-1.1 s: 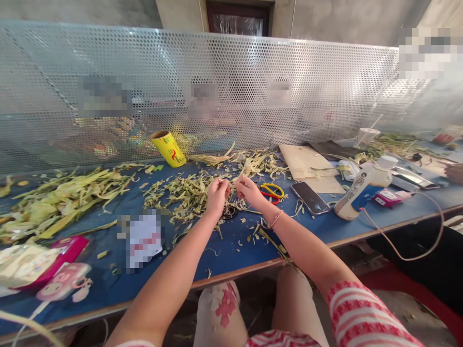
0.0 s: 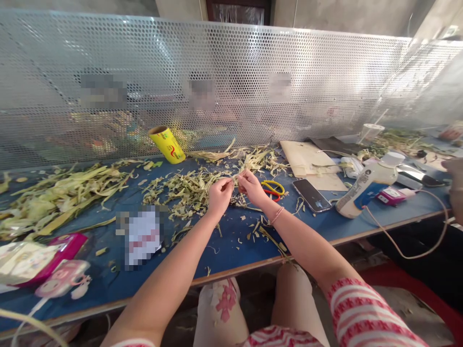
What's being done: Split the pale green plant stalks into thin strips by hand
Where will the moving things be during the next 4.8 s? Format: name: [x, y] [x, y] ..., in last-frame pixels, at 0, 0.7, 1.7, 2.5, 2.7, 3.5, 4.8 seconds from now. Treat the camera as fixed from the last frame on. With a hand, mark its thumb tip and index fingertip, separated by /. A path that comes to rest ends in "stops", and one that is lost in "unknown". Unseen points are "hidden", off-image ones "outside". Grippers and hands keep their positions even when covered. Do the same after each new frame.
right hand: [237, 176]/[242, 180] [242, 171]/[247, 176] [237, 177]/[241, 181] [235, 183]/[234, 183] [234, 183]/[231, 184] [234, 178]/[241, 180] [233, 180]/[233, 181]

